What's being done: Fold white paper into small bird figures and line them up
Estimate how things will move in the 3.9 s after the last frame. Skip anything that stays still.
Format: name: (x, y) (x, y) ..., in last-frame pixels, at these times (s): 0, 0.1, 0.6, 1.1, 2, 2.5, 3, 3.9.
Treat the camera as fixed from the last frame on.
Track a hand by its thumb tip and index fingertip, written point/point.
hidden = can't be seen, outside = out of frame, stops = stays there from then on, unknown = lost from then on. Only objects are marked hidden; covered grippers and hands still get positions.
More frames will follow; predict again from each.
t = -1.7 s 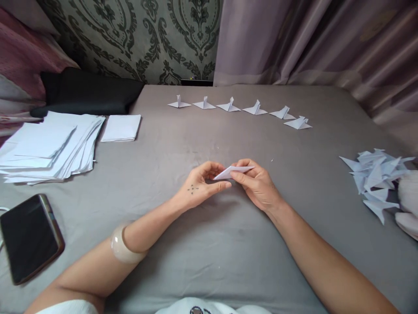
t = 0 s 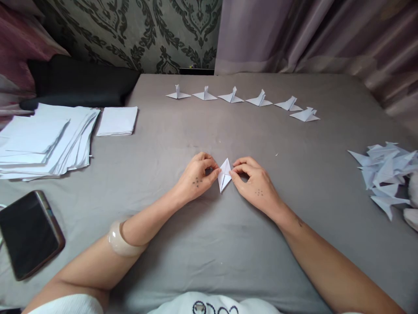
left hand: (219, 170)/(219, 174) (219, 170)/(219, 174) (219, 169)/(218, 174) (221, 170)/(218, 173) (218, 177)/(225, 177) (218, 183)/(222, 179) (214, 168)/(219, 171) (224, 169)/(222, 170)
right hand: (233, 172)/(231, 176) (233, 172)/(232, 176) (233, 172)/(232, 177) (232, 173)/(233, 177) (233, 174)/(224, 170) (242, 185)/(231, 177) (243, 187)/(232, 181) (246, 173)/(238, 164)

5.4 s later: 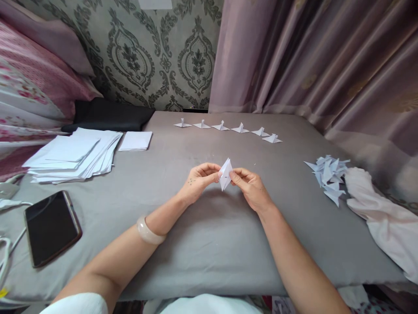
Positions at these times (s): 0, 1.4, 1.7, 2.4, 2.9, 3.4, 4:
left hand: (222, 175)/(221, 172) (224, 176)/(221, 175) (226, 176)/(221, 174) (225, 177)/(225, 173) (228, 178)/(227, 177) (228, 179)/(224, 180) (227, 180)/(225, 180)
right hand: (230, 174)/(227, 175) (224, 182)/(221, 173) (224, 178)/(222, 174) (226, 179)/(224, 176) (229, 175)/(225, 174) stops

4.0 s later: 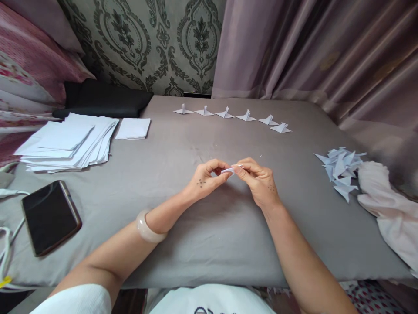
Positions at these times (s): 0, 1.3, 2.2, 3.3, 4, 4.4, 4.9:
left hand: (232, 173)/(230, 173) (225, 170)/(223, 175) (223, 171)/(225, 173) (221, 171)/(221, 175) (220, 172)/(218, 175) (219, 172)/(219, 172) (216, 178)/(219, 181)
right hand: (234, 169)/(233, 170) (230, 170)/(231, 169) (230, 173)/(224, 173) (231, 174)/(228, 179) (229, 174)/(231, 179) (229, 173)/(231, 178) (230, 173)/(225, 171)

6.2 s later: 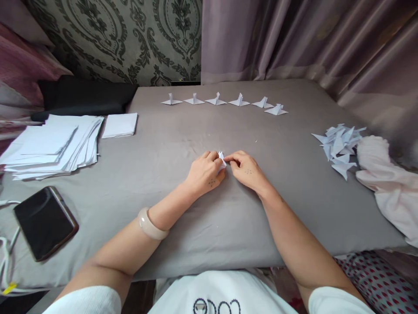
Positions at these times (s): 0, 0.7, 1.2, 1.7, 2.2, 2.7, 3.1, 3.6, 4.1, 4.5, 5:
left hand: (221, 169)/(221, 166) (223, 172)/(222, 162) (219, 154)/(220, 156) (219, 157)/(217, 153) (213, 165)/(218, 161) (216, 169)/(218, 170) (215, 164)/(215, 168) (215, 165)/(214, 168) (215, 166)/(213, 169) (215, 166)/(213, 169) (213, 165)/(216, 165)
right hand: (233, 162)/(222, 161) (225, 162)/(218, 158) (233, 149)/(230, 144) (221, 160)/(220, 160) (226, 164)/(224, 162) (228, 169)/(224, 170) (227, 165)/(226, 169) stops

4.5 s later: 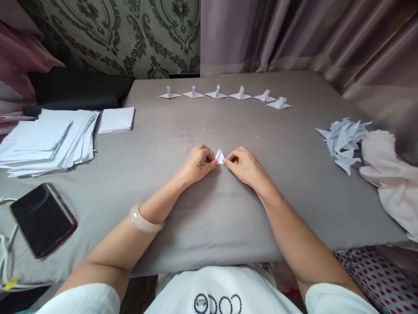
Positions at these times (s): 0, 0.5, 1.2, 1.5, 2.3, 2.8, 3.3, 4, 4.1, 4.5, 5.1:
left hand: (216, 162)/(213, 165) (213, 161)/(216, 161) (210, 175)/(215, 176) (209, 177)/(211, 179) (204, 162)/(212, 161) (207, 165)/(220, 164) (209, 164)/(220, 165) (206, 163)/(216, 161) (207, 164)/(215, 162) (211, 165)/(218, 155) (212, 157)/(213, 159)
right hand: (226, 160)/(227, 165) (227, 160)/(226, 162) (229, 169)/(218, 165) (233, 169)/(223, 168) (236, 162)/(228, 159) (236, 162)/(228, 163) (228, 164)/(226, 165) (224, 164)/(225, 160) (224, 164)/(224, 157) (221, 164)/(216, 156) (223, 158)/(219, 158)

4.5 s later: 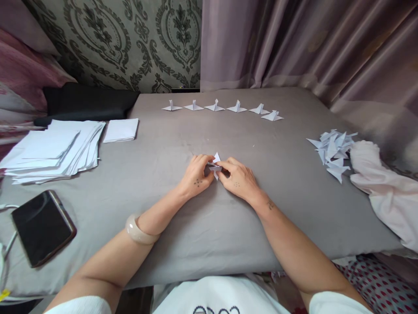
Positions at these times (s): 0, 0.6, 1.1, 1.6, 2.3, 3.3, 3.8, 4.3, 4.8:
left hand: (210, 172)/(216, 163) (211, 165)/(212, 167) (211, 164)/(211, 166) (211, 166)/(208, 169) (215, 165)/(208, 168) (208, 168)/(213, 163) (215, 165)/(214, 159) (217, 165)/(210, 168) (218, 164)/(209, 170)
right hand: (220, 172)/(214, 164) (221, 166)/(217, 166) (220, 165)/(219, 167) (220, 165)/(223, 169) (220, 165)/(222, 168) (228, 167)/(221, 163) (230, 162)/(222, 158) (227, 162)/(224, 159) (224, 163)/(220, 162)

